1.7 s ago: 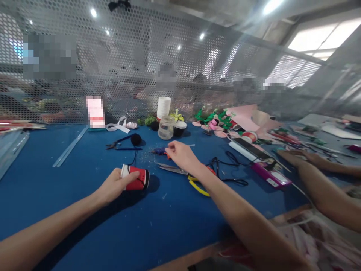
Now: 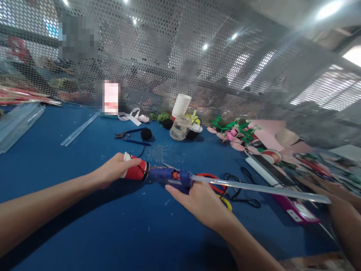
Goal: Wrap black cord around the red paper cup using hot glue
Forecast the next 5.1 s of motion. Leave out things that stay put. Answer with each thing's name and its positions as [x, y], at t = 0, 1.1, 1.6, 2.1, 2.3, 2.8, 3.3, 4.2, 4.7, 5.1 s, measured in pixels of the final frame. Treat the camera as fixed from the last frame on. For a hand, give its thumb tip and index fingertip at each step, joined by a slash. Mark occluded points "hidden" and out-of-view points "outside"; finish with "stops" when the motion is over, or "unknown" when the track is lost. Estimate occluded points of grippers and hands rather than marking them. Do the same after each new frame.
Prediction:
blue hot glue gun: [174, 178] [173, 182] [173, 183] [176, 177] [176, 177] [177, 177] [176, 174] [174, 170] [176, 174] [176, 178]
right hand: [169, 184]/[166, 177] [169, 187]/[168, 184] [169, 188]/[170, 189] [173, 179]/[166, 178] [172, 183]/[167, 179] [171, 181]/[171, 180] [172, 179]/[169, 174] [170, 179]/[170, 178] stops

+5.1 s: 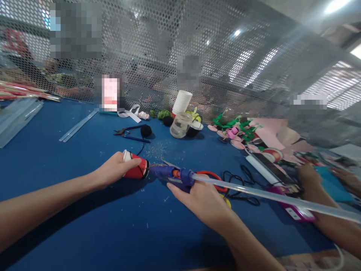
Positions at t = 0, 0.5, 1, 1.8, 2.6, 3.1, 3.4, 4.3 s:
blue hot glue gun: [175, 175] [173, 180] [176, 176] [172, 166] [175, 177] [183, 141] [176, 148] hidden
black cord: [142, 148] [142, 149] [142, 149] [142, 149] [141, 149] [141, 148] [141, 148] [152, 150]
left hand: [144, 160]/[133, 171] [143, 158]/[132, 170] [143, 159]/[131, 170] [144, 164]/[130, 173] [144, 160]/[130, 170] [144, 161]/[133, 172] [145, 165]/[131, 176] [150, 168]/[141, 178]
right hand: [172, 180]/[170, 178] [170, 186]/[170, 186] [172, 181]/[171, 178] [169, 173]/[170, 176] [172, 184]/[172, 184] [182, 144]/[183, 153] [178, 146]/[182, 152] [161, 154]/[163, 154]

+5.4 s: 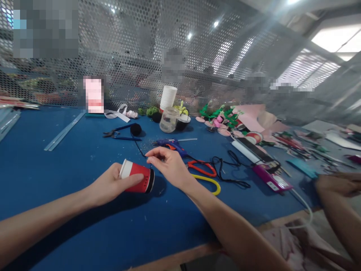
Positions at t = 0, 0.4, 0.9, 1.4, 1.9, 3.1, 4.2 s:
red paper cup: [137, 177] [137, 177] [137, 176] [135, 176] [129, 168] [130, 168] [133, 170]
black cord: [142, 151] [141, 151] [141, 151] [141, 152] [140, 148] [138, 148] [130, 150]
left hand: [144, 177]/[134, 188] [143, 178]/[137, 189] [144, 178]/[137, 188] [143, 174]/[138, 181] [133, 155]/[136, 160] [134, 149]/[142, 160] [139, 164]/[133, 177]
right hand: [151, 158]/[146, 156] [149, 161]/[145, 159] [149, 163]/[145, 161] [151, 162]/[145, 160] [140, 172]/[146, 172] [146, 164]/[151, 169] [164, 144]/[161, 140]

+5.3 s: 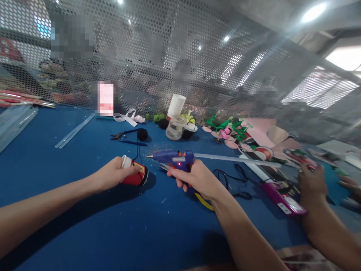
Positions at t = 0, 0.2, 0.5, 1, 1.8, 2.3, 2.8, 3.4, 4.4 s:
blue hot glue gun: [176, 160] [174, 167] [173, 169] [174, 171] [172, 174] [172, 175] [172, 176] stops
right hand: [171, 170]/[169, 175] [169, 176]/[171, 183] [169, 177]/[171, 185] [170, 181]/[172, 192] [170, 183]/[175, 194] [170, 184]/[179, 195] [171, 186]/[176, 196] [172, 188]/[177, 198] [172, 187]/[178, 199]

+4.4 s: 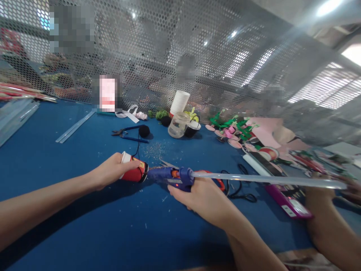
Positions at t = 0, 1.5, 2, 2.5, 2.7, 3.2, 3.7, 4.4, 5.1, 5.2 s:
blue hot glue gun: [174, 176] [177, 170] [178, 172] [178, 171] [179, 173] [176, 168] [173, 166] [175, 168] [176, 176] [176, 177]
left hand: [144, 162]/[132, 174] [144, 170]/[129, 178] [144, 168]/[129, 178] [145, 169]/[130, 178] [144, 169]/[129, 179] [145, 171]/[129, 180] [145, 173]/[129, 183] [145, 172]/[130, 181] [145, 167]/[131, 177] [146, 167]/[132, 177]
right hand: [173, 185]/[180, 198] [175, 180]/[178, 191] [176, 181]/[181, 193] [177, 182]/[183, 196] [176, 184]/[181, 195] [174, 179]/[177, 190] [171, 177]/[176, 190] [173, 178]/[176, 189] [177, 185]/[183, 198] [177, 186]/[184, 198]

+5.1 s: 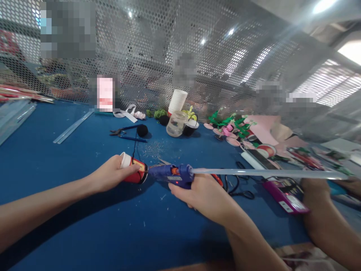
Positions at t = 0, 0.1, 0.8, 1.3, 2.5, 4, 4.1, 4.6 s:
blue hot glue gun: [174, 175] [174, 175] [186, 147] [174, 147] [184, 153] stops
black cord: [135, 148] [135, 148] [134, 145] [134, 148] [136, 149] [142, 148] stops
left hand: [143, 166]/[129, 176] [144, 166]/[130, 176] [140, 162]/[127, 174] [140, 170]/[131, 180] [143, 174]/[137, 184] [143, 172]/[141, 183] [142, 172]/[141, 182] [143, 175]/[141, 183]
right hand: [175, 183]/[181, 196] [175, 184]/[181, 196] [179, 159]/[184, 157] [176, 149]/[178, 157] [140, 162]/[142, 165] [152, 151]/[146, 149] stops

